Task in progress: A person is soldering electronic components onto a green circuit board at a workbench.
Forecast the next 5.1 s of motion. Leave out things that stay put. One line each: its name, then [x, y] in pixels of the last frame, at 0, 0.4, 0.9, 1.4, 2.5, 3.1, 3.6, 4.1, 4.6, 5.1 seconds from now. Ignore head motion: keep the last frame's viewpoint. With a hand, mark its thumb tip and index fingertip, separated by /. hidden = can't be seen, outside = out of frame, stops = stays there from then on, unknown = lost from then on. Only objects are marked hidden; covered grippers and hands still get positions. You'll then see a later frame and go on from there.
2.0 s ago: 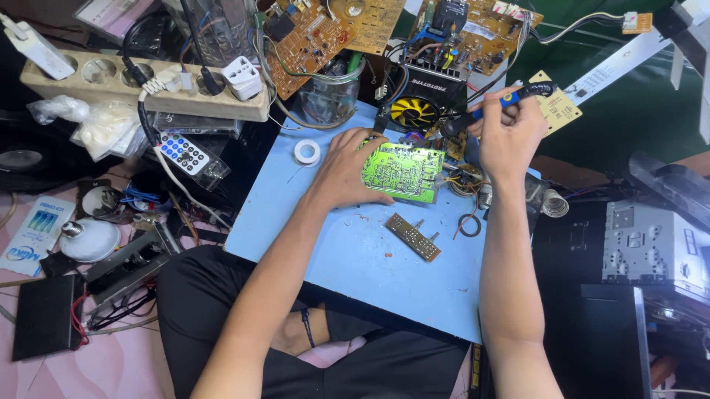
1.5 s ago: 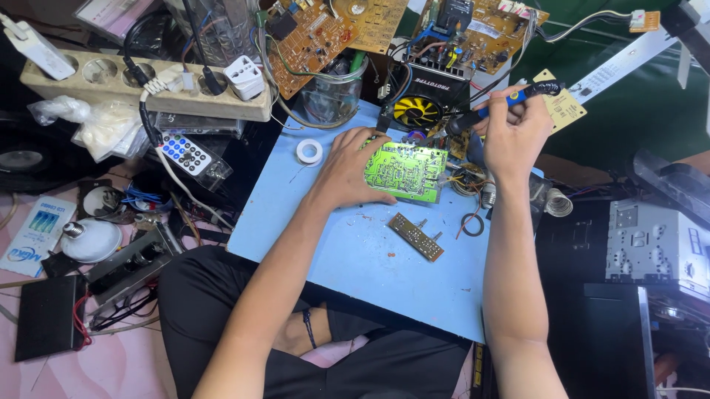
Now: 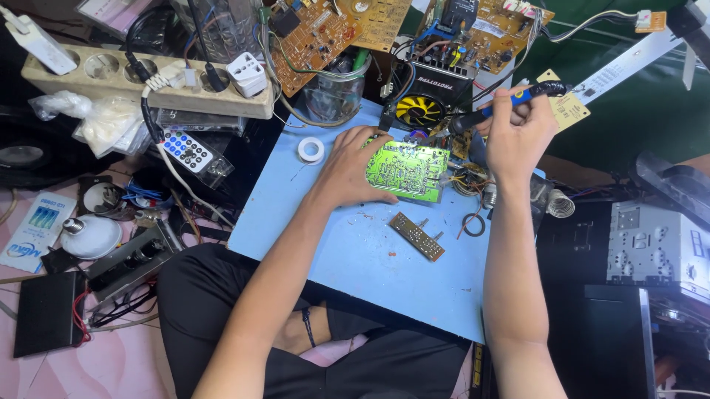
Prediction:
blue and black soldering iron: [486, 112] [485, 111] [467, 116] stops
right hand: [504, 91]/[502, 96] [503, 92]/[501, 97] [480, 95]/[477, 100] [485, 95]/[480, 99] [476, 104]/[473, 107] [481, 103]/[479, 106] [479, 106]/[480, 106] [476, 102]/[474, 105] stops

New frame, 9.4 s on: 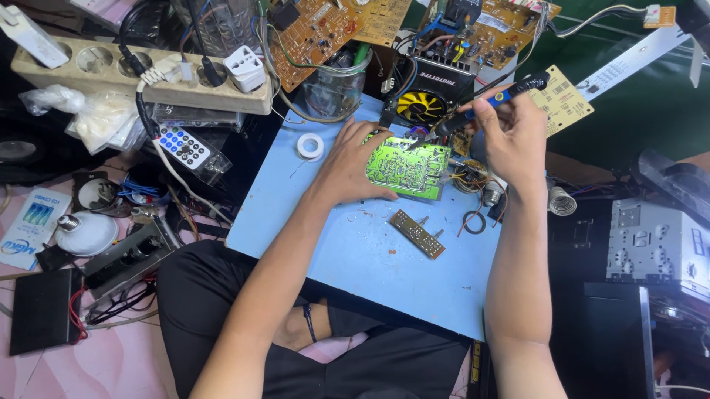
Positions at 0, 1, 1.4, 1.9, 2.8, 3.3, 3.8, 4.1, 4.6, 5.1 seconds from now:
right hand: [479, 100]/[477, 103] [479, 100]/[484, 103] [482, 98]/[486, 102] [486, 96]/[491, 103] stops

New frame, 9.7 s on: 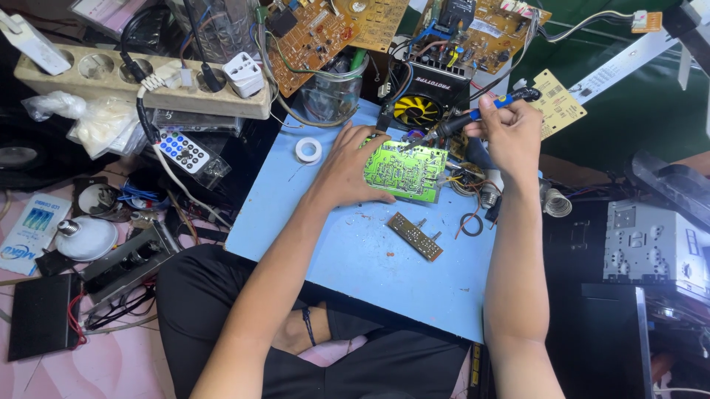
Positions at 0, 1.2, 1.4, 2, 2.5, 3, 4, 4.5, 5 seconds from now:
blue and black soldering iron: [474, 114] [476, 117] [476, 118] [477, 117] [478, 117] [478, 118] [487, 114] stops
right hand: [485, 99]/[486, 108] [487, 102]/[488, 113] [487, 103]/[489, 115] [490, 104]/[488, 113] [490, 105]/[486, 113] [487, 105]/[482, 110] [497, 97]/[497, 106] stops

